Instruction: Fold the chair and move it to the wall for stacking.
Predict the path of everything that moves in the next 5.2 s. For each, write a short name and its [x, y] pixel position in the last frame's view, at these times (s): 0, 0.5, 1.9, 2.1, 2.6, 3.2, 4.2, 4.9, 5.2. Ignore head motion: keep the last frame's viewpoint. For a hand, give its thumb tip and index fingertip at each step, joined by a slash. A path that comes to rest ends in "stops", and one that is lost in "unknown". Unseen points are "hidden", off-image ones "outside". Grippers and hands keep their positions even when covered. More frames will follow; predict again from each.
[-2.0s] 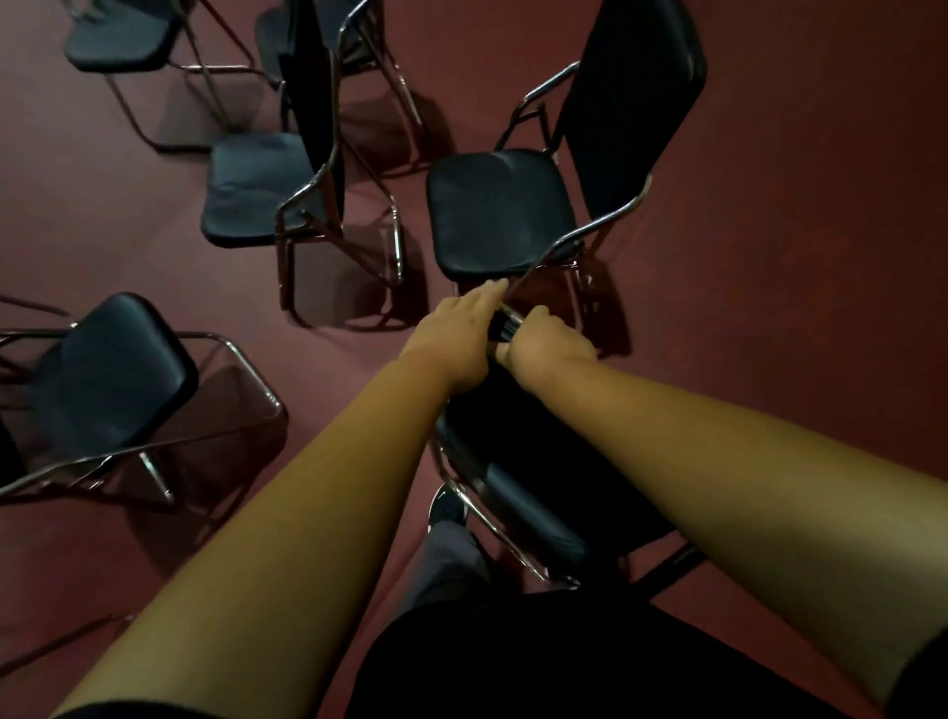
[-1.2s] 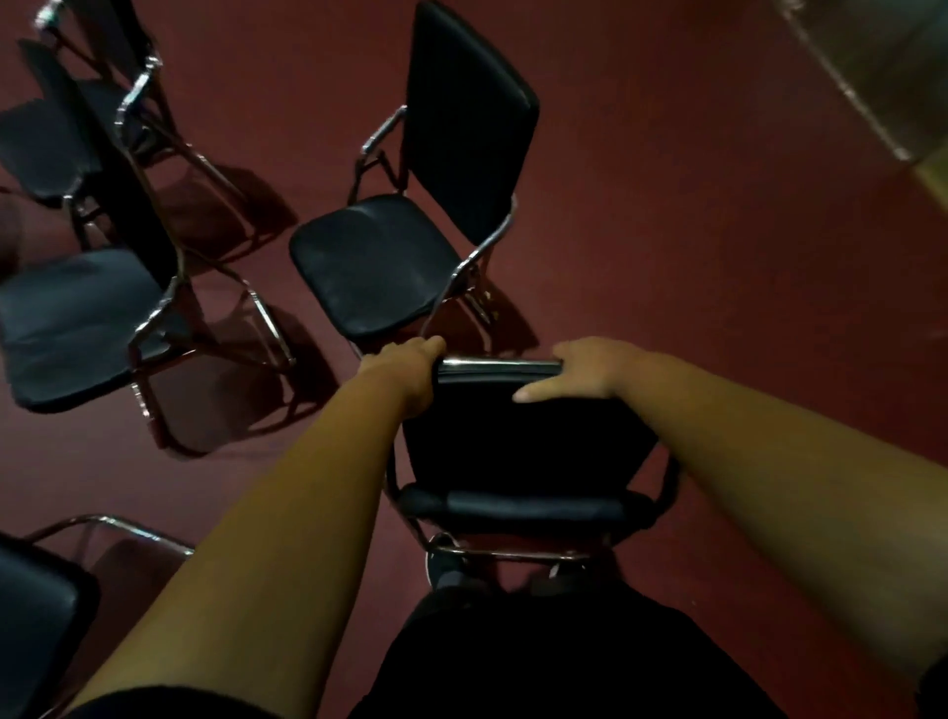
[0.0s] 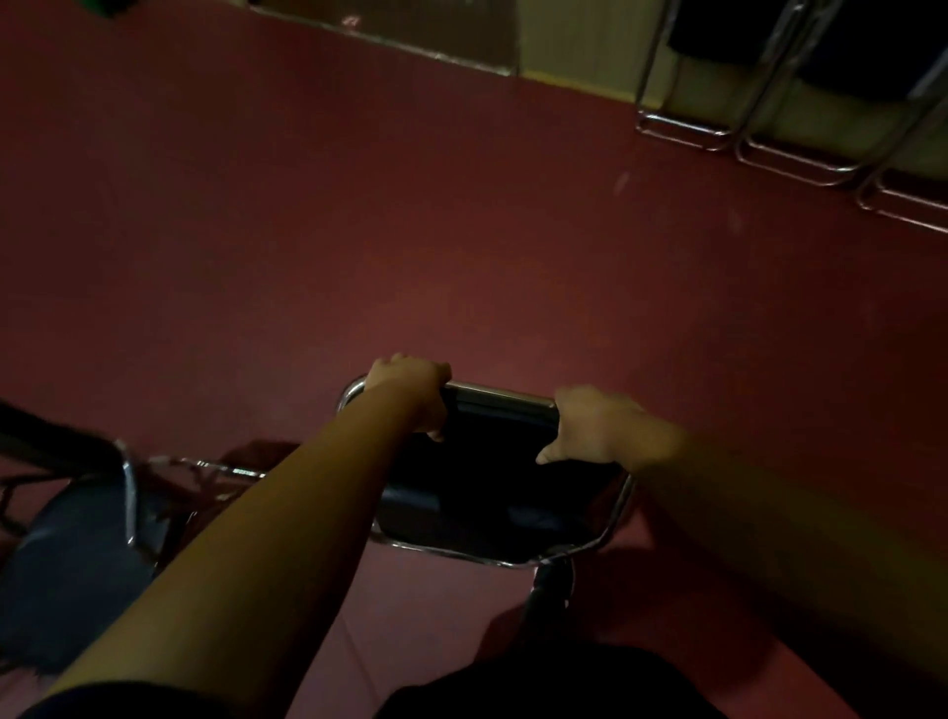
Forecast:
black folding chair with chrome frame: [489, 474] [646, 385] [610, 257] [647, 217] [762, 118] [690, 101] [677, 62] outside outside
left hand: [439, 438]/[439, 391] [625, 350]/[613, 287] [592, 206]/[581, 186] [633, 170]/[617, 152] [740, 85]/[726, 57] [668, 66]/[653, 47] [650, 31]/[632, 23] outside outside
right hand: [539, 463]/[564, 424] [707, 381]/[740, 348] [650, 226]/[676, 221] [692, 190]/[715, 189] [803, 101]/[829, 86] [726, 71]/[748, 58] [704, 21]/[710, 16] outside outside

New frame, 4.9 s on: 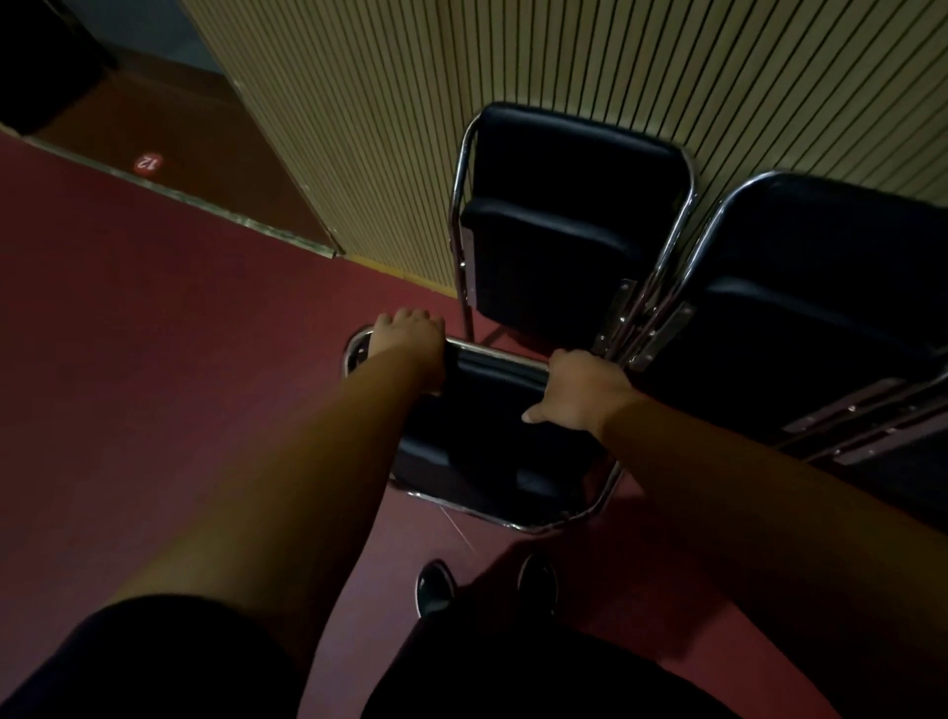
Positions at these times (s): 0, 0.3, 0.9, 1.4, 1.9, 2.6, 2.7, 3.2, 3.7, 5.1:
black folding chair with chrome frame: [489, 437] [498, 414] [451, 363] [498, 329] [541, 245] [542, 245] [543, 245] [518, 240] [448, 284] hidden
left hand: [443, 388]/[431, 333] [460, 361]/[454, 305] [408, 321]/[413, 275] [464, 284]/[463, 247] [510, 205]/[509, 164] [515, 198]/[518, 154] [515, 199]/[518, 153] [456, 179]/[440, 180] [217, 266]/[219, 271] outside
right hand: [524, 421]/[557, 385] [531, 395]/[572, 359] [481, 334]/[511, 298] [530, 303]/[557, 266] [570, 218]/[602, 192] [574, 214]/[606, 184] [573, 214]/[606, 186] [486, 178]/[503, 152] [235, 228]/[268, 238] outside

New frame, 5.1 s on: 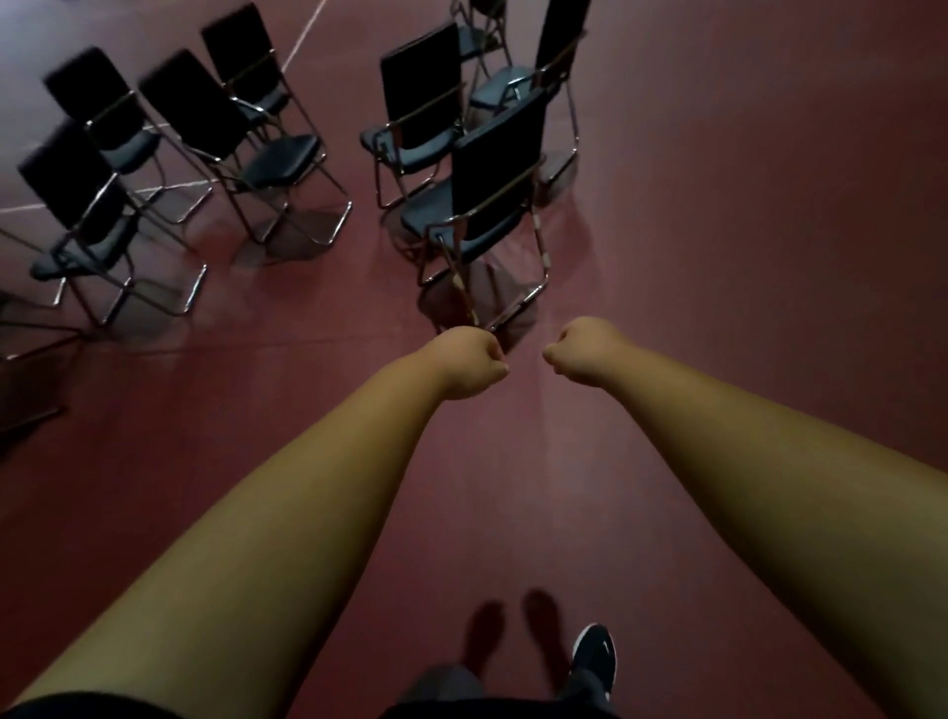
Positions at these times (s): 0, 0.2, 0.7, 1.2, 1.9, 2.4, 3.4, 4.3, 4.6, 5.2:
black folding chair with chrome frame: [477, 208] [477, 208] [477, 208] [477, 208] [479, 194] [470, 199] [469, 216] [458, 203] [450, 201] [454, 192]
left hand: [501, 370]/[496, 377] [465, 332]/[464, 339] [395, 234]/[393, 244] [408, 160]/[409, 171] [478, 127]/[467, 124] [454, 99]/[449, 114] [450, 93]/[451, 111] [444, 69]/[448, 101] [439, 71]/[445, 102] [447, 91]/[453, 109]
right hand: [550, 347]/[557, 361] [510, 311]/[519, 324] [431, 223]/[442, 234] [445, 160]/[453, 173] [483, 92]/[492, 125] [449, 80]/[464, 102] [502, 162]/[519, 175] [473, 113]/[477, 144] [474, 107]/[474, 156] [447, 74]/[458, 110]

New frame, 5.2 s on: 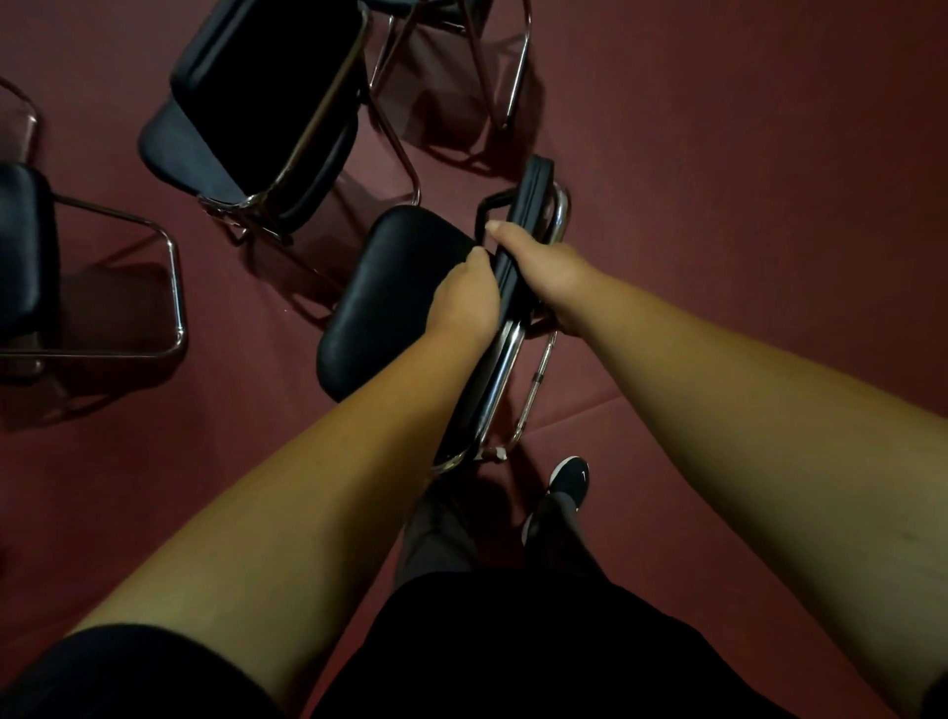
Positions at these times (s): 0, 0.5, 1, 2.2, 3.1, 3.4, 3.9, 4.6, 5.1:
black folding chair with chrome frame: [452, 319] [540, 341] [696, 393] [854, 440] [841, 398] [842, 477] outside outside outside
left hand: [477, 250]/[487, 265] [562, 273]/[560, 293] [718, 345]/[705, 373] [802, 356]/[778, 351] [855, 350]/[922, 328] [886, 444]/[917, 423] [936, 709]/outside outside outside
right hand: [484, 222]/[500, 268] [604, 227]/[600, 279] [784, 302]/[767, 335] [922, 349]/[932, 395] [859, 433]/[904, 457] [846, 527]/[878, 566] outside outside outside

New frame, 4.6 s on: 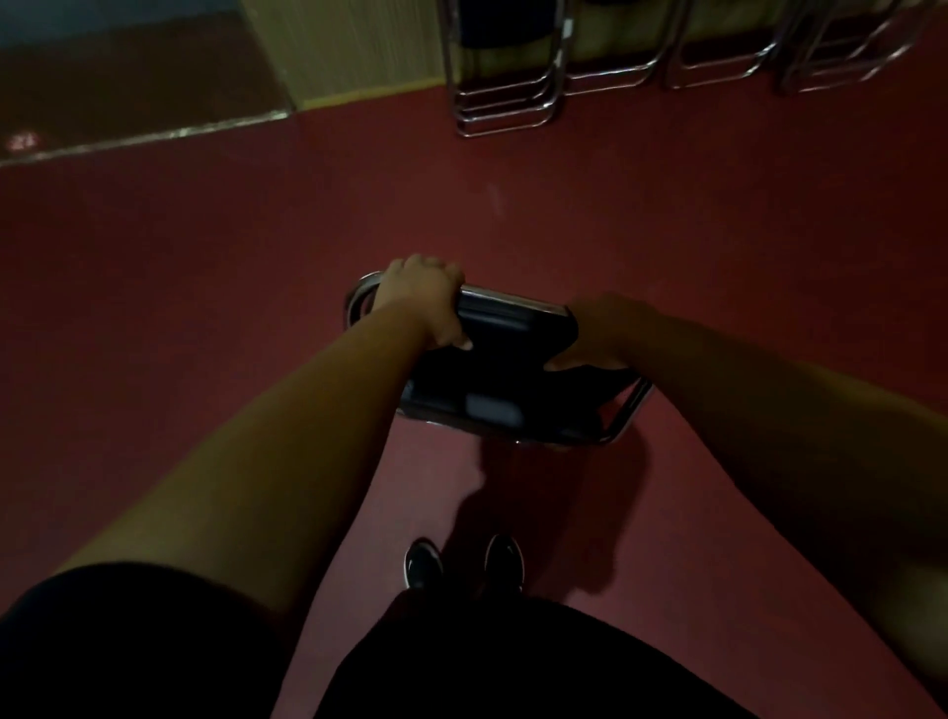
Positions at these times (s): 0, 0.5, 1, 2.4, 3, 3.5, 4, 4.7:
black folding chair with chrome frame: [504, 371] [532, 260] [440, 154] outside outside outside outside outside
left hand: [472, 349]/[452, 295] [517, 273]/[509, 215] [452, 208]/[444, 168] [754, 37]/outside outside outside outside outside
right hand: [547, 374]/[567, 338] [586, 307]/[609, 287] [517, 227]/[542, 204] [815, 64]/[837, 45] outside outside outside outside

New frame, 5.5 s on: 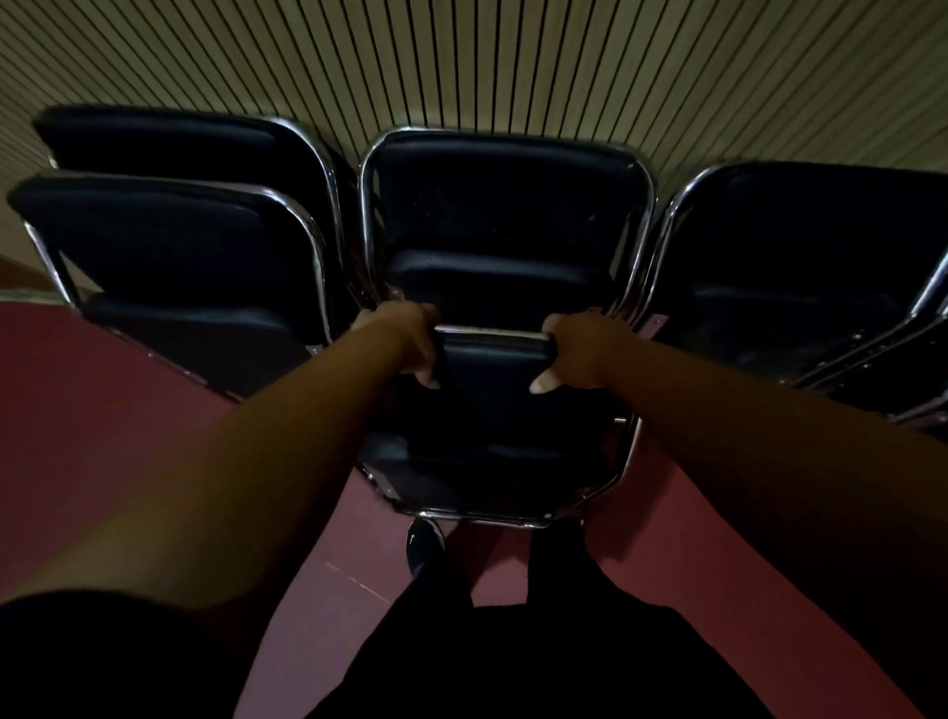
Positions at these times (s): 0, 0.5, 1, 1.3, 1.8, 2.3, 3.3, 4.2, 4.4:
black folding chair with chrome frame: [489, 430] [537, 261] [539, 242] [559, 255] [855, 295] [855, 295] hidden hidden hidden
left hand: [441, 396]/[437, 332] [447, 282]/[433, 213] [443, 262]/[435, 196] [445, 253]/[430, 197] [576, 207]/[554, 176] [787, 250]/[750, 248] outside unknown
right hand: [531, 400]/[547, 349] [537, 269]/[555, 216] [539, 259]/[561, 202] [542, 260]/[563, 203] [679, 182]/[670, 193] [887, 277]/[859, 275] outside unknown

